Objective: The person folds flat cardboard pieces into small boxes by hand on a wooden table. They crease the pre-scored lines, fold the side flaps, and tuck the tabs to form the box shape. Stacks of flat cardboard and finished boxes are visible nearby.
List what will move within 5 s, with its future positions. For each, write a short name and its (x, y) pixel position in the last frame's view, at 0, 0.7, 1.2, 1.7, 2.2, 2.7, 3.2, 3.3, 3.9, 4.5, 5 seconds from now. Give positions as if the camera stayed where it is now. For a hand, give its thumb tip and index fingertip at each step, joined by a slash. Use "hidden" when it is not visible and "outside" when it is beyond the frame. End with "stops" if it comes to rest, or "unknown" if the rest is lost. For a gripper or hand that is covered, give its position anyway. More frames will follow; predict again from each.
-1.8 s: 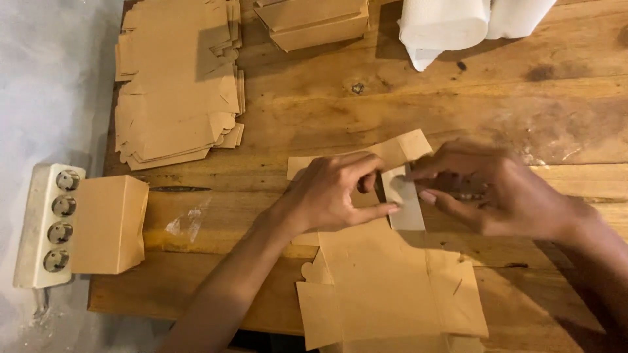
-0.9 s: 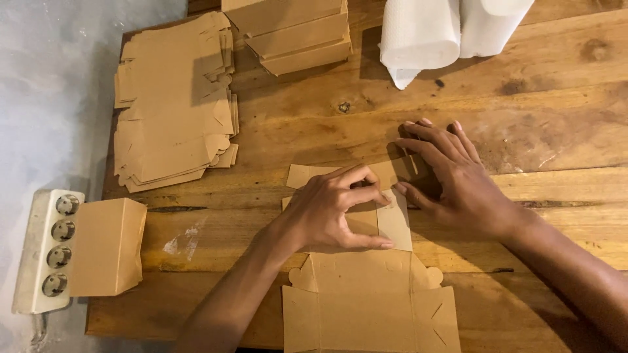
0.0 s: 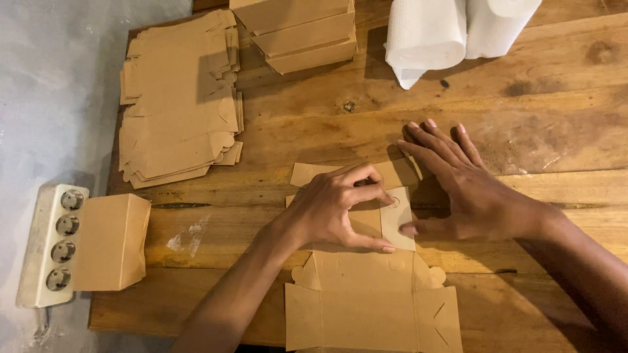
flat die-cut cardboard box blank: (363, 265) (364, 266) (364, 265) (365, 266) (365, 266) (357, 267) (354, 266) (355, 268) (371, 279) (376, 273) (380, 274)
left hand: (391, 252)/(388, 206) (390, 253)/(388, 206) (392, 254)/(388, 206) (391, 253)/(387, 204) (390, 253)/(387, 207) (287, 235)/(273, 195) (295, 243)/(284, 194) (293, 242)/(283, 197) (301, 209)/(306, 215) (315, 224)/(310, 199) (326, 260)/(315, 201)
right hand: (404, 236)/(394, 140) (402, 205)/(397, 142) (405, 252)/(391, 142) (404, 195)/(396, 144) (403, 233)/(393, 143) (402, 241)/(370, 180) (392, 209)/(366, 166) (400, 206)/(369, 165) (354, 187)/(328, 175) (330, 226)/(321, 172) (331, 246)/(321, 229)

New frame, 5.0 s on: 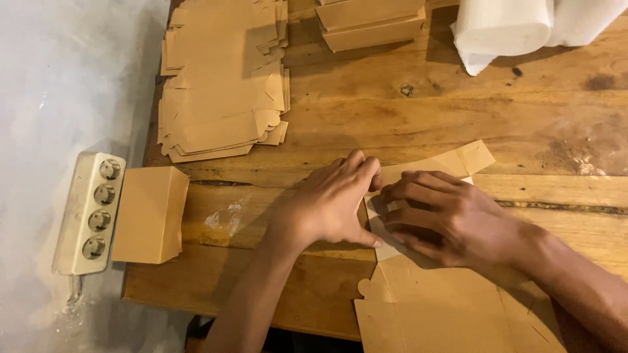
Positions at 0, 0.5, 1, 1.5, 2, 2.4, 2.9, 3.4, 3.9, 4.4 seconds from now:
left hand: (377, 253)/(367, 191) (370, 229)/(371, 184) (367, 199)/(368, 181) (372, 229)/(371, 186) (380, 257)/(380, 178) (376, 228)/(376, 170) (368, 195)/(373, 170) (372, 223)/(375, 174) (379, 260)/(381, 180) (372, 215)/(377, 172)

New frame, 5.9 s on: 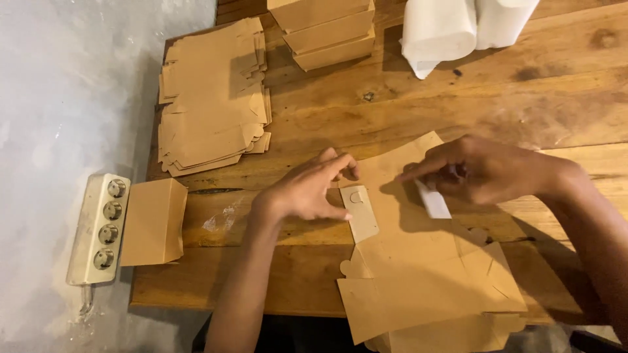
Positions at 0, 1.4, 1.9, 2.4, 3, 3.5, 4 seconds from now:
flat die-cut cardboard box blank: (417, 250) (413, 227) (415, 217) (398, 205) (394, 194) (393, 192) (397, 196)
left hand: (348, 222)/(355, 184) (361, 263)/(337, 221) (351, 349)/(358, 348) outside (436, 206)/(419, 131) (428, 211)/(424, 172) (429, 203)/(415, 184)
right hand: (439, 190)/(400, 185) (464, 171)/(447, 175) (468, 175)/(460, 188) (426, 176)/(445, 172) (443, 159)/(456, 180) (434, 181)/(434, 167) (435, 201)/(422, 103)

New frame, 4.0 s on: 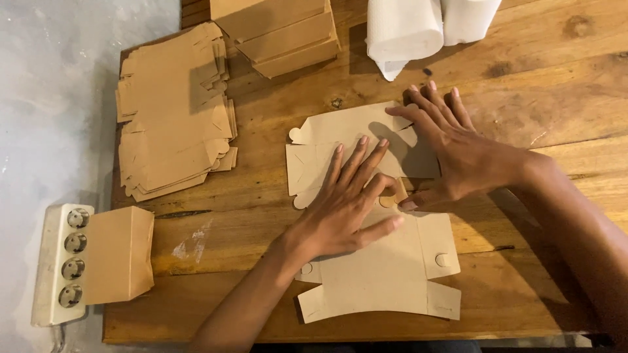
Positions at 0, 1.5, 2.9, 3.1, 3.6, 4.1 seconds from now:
left hand: (399, 219)/(386, 196) (388, 200)/(381, 193) stops
right hand: (409, 212)/(388, 110) (403, 202)/(383, 116) (400, 190)/(387, 110) (396, 184)/(387, 108) (411, 210)/(385, 113) (400, 193)/(386, 110)

